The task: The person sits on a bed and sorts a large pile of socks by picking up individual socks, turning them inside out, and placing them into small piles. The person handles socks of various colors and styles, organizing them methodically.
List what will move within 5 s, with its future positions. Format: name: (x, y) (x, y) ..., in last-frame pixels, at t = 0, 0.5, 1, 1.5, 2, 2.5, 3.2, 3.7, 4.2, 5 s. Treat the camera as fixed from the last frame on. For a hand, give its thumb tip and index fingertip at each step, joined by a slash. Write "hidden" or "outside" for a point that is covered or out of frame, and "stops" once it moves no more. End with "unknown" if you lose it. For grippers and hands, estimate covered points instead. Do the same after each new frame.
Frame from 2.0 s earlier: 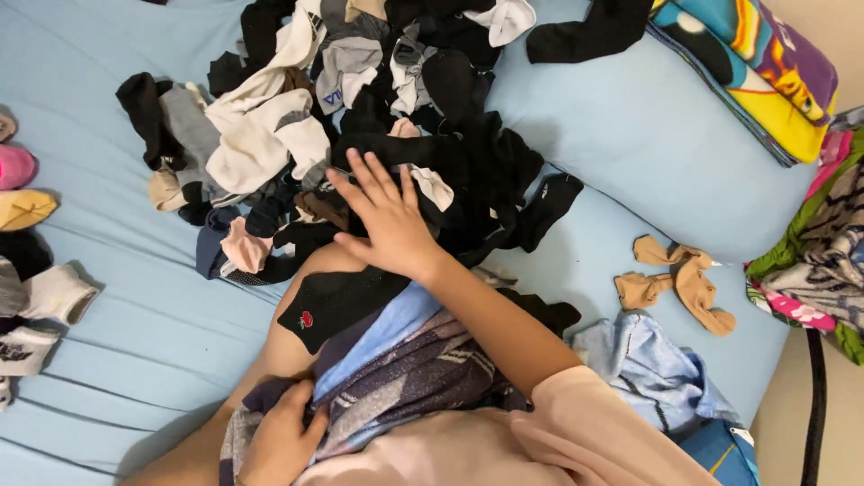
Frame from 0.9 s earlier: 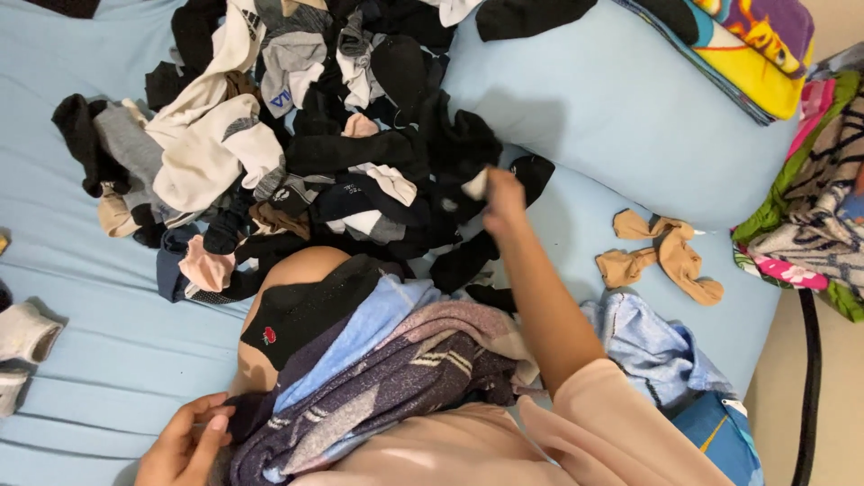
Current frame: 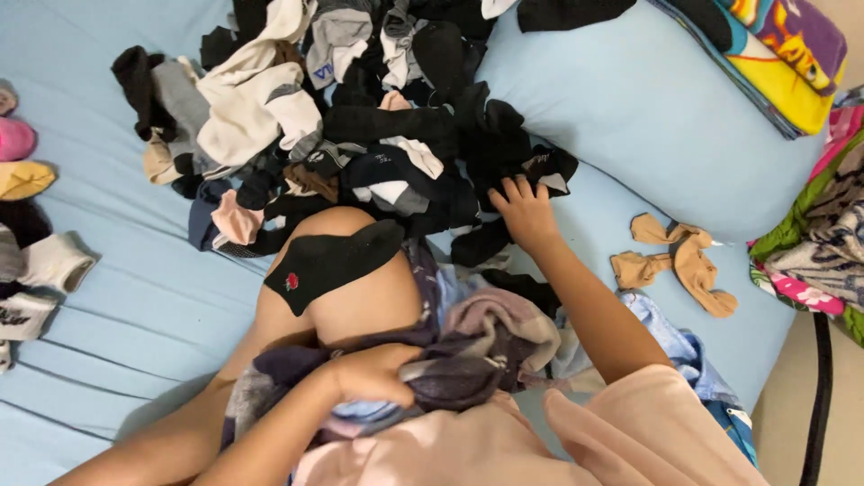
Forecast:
purple and blue plaid blanket: (419, 362) (428, 363) (400, 378) stops
black dotted sock with white heel and toe: hidden (563, 115) (372, 336) (377, 353) (380, 319) (386, 305) stops
black sports sock with gray heel and toe: (479, 244) (479, 244) (479, 244) (479, 244) (479, 244) (488, 245) (404, 278) (390, 283) (339, 271) (194, 264)
left hand: (410, 402)/(422, 380) (516, 390)/(473, 376) (342, 349)/(335, 311) (321, 357)/(314, 341) (317, 350)/(281, 323) (394, 348)/(371, 288) (319, 315)/(334, 302) (309, 311)/(312, 308) (210, 310)/(215, 286) unknown
right hand: (508, 214)/(491, 190) (578, 97)/(577, 100) (324, 325)/(326, 332) (412, 368)/(430, 363) (477, 208)/(485, 201) (504, 218)/(509, 219) (493, 253)/(470, 225) (479, 238)/(469, 216) (469, 230)/(463, 203) (382, 263)/(364, 243)

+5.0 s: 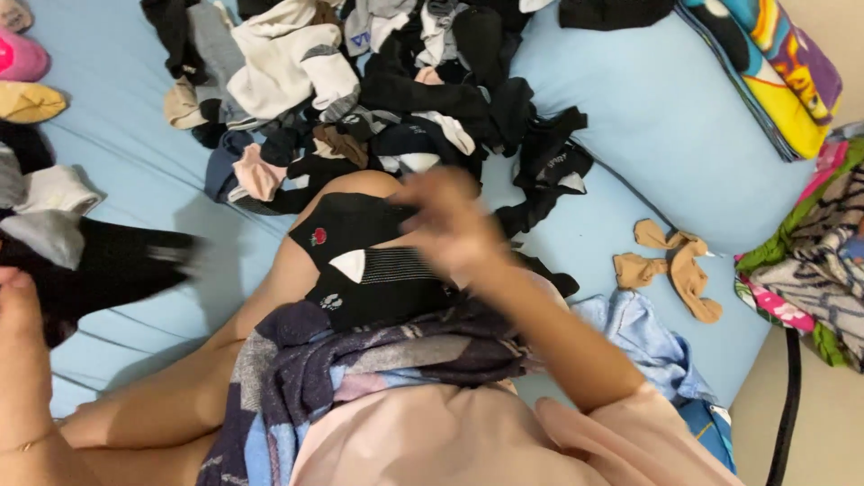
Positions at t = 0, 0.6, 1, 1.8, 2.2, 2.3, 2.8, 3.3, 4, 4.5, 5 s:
black sports sock with gray heel and toe: (197, 210) (130, 200) (113, 253) outside outside outside (94, 263) (87, 257) (49, 318) (89, 278) (78, 272)
black sports sock with gray heel and toe: (560, 169) (564, 162) (323, 168) (74, 283) (33, 273) (12, 240) (157, 241) (156, 236) (132, 283) (141, 252) (132, 246)
right hand: (418, 223)/(402, 201) (621, 141)/(610, 157) (388, 128)/(395, 136) (79, 213)/(104, 205) (116, 249)/(147, 235) (113, 192)/(145, 180) (186, 189)/(198, 174) (191, 196)/(177, 185) (201, 294)/(218, 288) (233, 269)/(228, 264) (219, 279)/(199, 275)

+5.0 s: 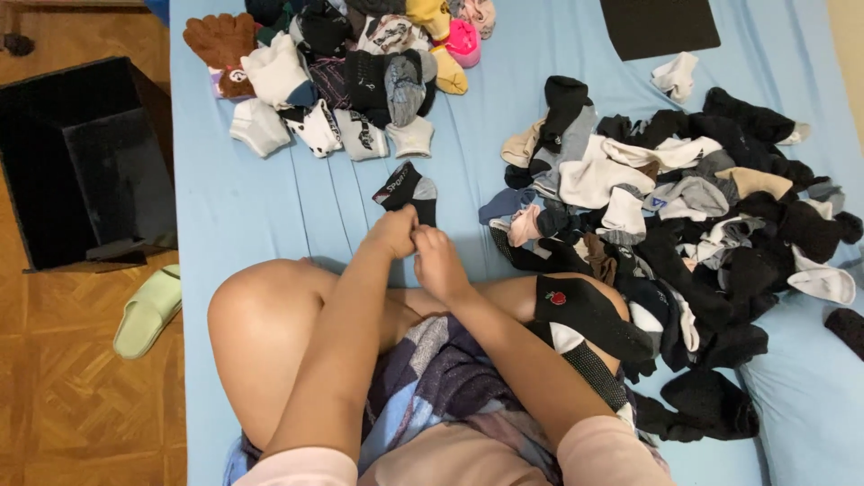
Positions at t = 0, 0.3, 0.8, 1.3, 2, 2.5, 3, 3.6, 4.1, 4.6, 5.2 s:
black sports sock with gray heel and toe: (409, 196) (407, 198) (456, 198) (466, 215) (469, 227) (468, 231) (471, 229) (482, 248) (457, 251) (504, 278) (366, 152)
black sports sock with gray heel and toe: (409, 192) (406, 194) (452, 193) (465, 199) (466, 212) (462, 219) (454, 218) (459, 235) (442, 242) (479, 264) (357, 148)
left hand: (415, 244)/(412, 228) (403, 219)/(385, 214) (446, 197)/(447, 193) (447, 194)/(462, 182) (465, 212)/(460, 184) (467, 217)/(461, 192) (482, 219)/(465, 204) (438, 218)/(442, 207) (438, 215)/(415, 221) (475, 284)/(459, 261) (367, 133)/(343, 116)
right hand: (419, 253)/(414, 240) (418, 228)/(413, 219) (454, 204)/(447, 196) (490, 232)/(498, 205) (510, 240)/(506, 227) (501, 241)/(506, 236) (454, 268)/(477, 251) (488, 266)/(509, 266) (458, 310)/(486, 280) (531, 284)/(528, 286) (529, 319)/(535, 313)

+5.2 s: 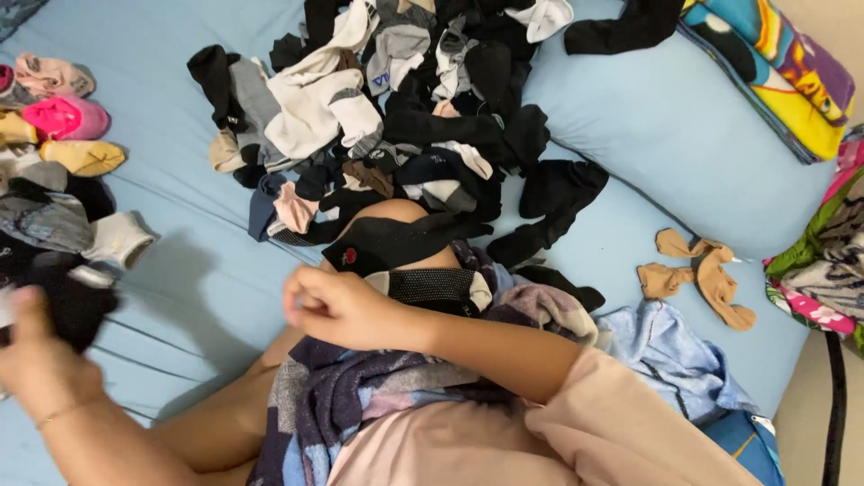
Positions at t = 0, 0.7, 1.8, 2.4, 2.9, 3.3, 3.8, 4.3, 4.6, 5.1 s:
black sports sock with gray heel and toe: (65, 304) (54, 333) (46, 335) stops
black sports sock with gray heel and toe: (67, 301) (53, 330) (45, 333) stops
black ankle sock with gray trim: (493, 70) (500, 68) (563, 57) (242, 251) (139, 347) (133, 317) (176, 293) (164, 294) stops
black ankle sock with gray trim: (213, 81) (213, 81) (213, 81) (213, 81) (213, 81) (213, 81) (213, 81) (186, 123) (187, 190) (221, 281)
left hand: (41, 291)/(6, 298) (59, 316)/(35, 347) unknown
right hand: (292, 313)/(291, 304) (517, 131)/(513, 106) (605, 35)/(607, 45) (304, 245)/(296, 232) (247, 335)/(238, 322) (219, 261)/(221, 254) (242, 115)/(222, 116) (145, 69)/(170, 67) (156, 150)/(157, 148) (201, 252)/(190, 249)

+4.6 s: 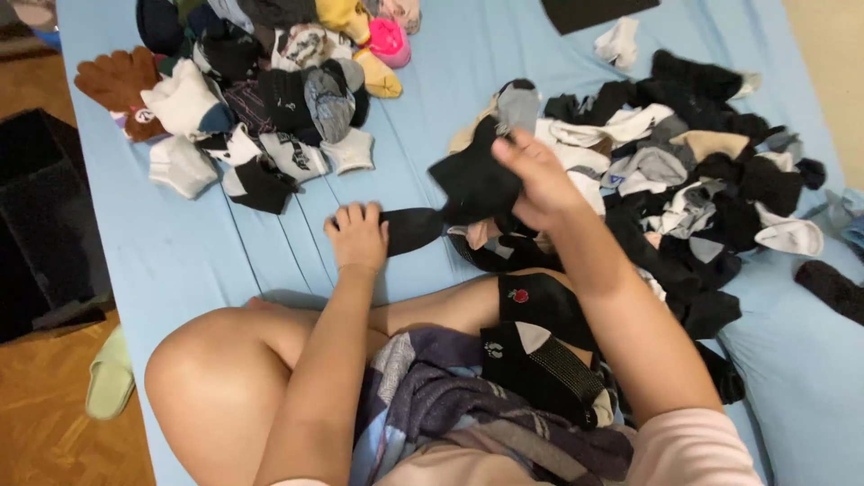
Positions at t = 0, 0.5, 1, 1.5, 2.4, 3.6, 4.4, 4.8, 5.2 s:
black ankle sock with gray trim: (475, 178) (430, 255) (370, 277) (392, 273) (384, 276) stops
black sock with gray V band: hidden hidden hidden hidden (735, 228) (604, 424) (563, 354) (511, 313) (314, 207)
left hand: (388, 223)/(376, 211) (367, 180)/(357, 175) (324, 243)/(311, 242) (377, 276)/(356, 262) (405, 280)/(384, 272) (577, 364)/(585, 354) (512, 279)/(512, 281) (450, 264)/(457, 270) (302, 195)/(299, 191)
right hand: (496, 143)/(493, 140) (443, 227)/(435, 217) (391, 285)/(394, 266) (498, 229)/(495, 218) (778, 231)/(778, 228) (597, 366)/(587, 353) (606, 370)/(600, 360) (577, 318)/(568, 298) (461, 257)/(443, 217)

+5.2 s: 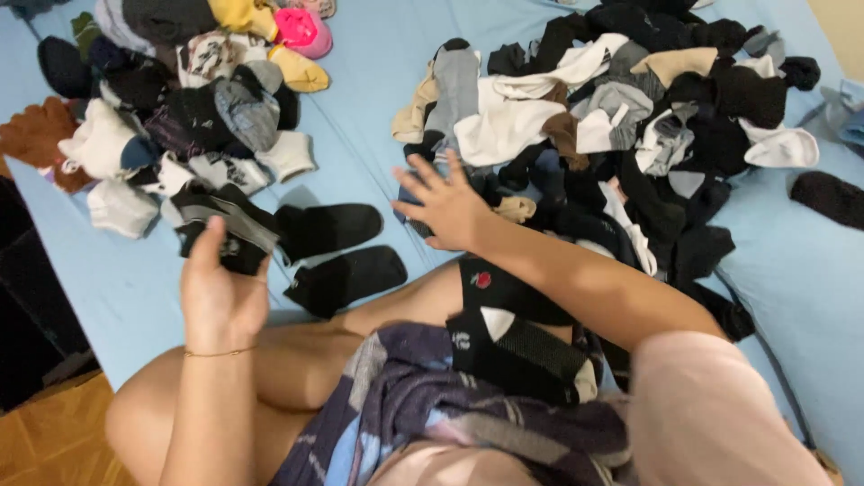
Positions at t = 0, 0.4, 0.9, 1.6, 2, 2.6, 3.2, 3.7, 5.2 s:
black dotted sock with white heel and toe: (524, 356) (524, 356) (524, 356) (524, 356) (524, 356) (524, 356) (524, 356) (524, 356) (536, 301)
black sock with gray V band: (227, 227) (359, 135) (386, 126) (391, 118) stops
cream sock: (514, 209) (514, 209) (514, 209) (605, 143) (702, 127) stops
black dotted sock with white heel and toe: hidden (483, 210) (545, 154) (550, 149) (550, 149) (564, 123) (535, 210) (544, 343) (536, 294)
bunch of assorted socks: (499, 128) (532, 95) (612, 73) (620, 85) stops
left hand: (219, 216)/(224, 211) (341, 112)/(351, 116) (350, 152)/(342, 146) (536, 221)/(521, 193) (570, 233)/(581, 207) (536, 287)/(545, 256) (544, 243)/(545, 224) (490, 298)/(499, 283) (531, 363)/(539, 354)
right hand: (423, 241)/(396, 205) (495, 136)/(485, 126) (553, 128)/(550, 102) (635, 157)/(634, 148) (705, 155)/(747, 128) (572, 130)/(582, 128) (542, 295)/(527, 260) (579, 349)/(582, 346) (542, 334)/(556, 356)

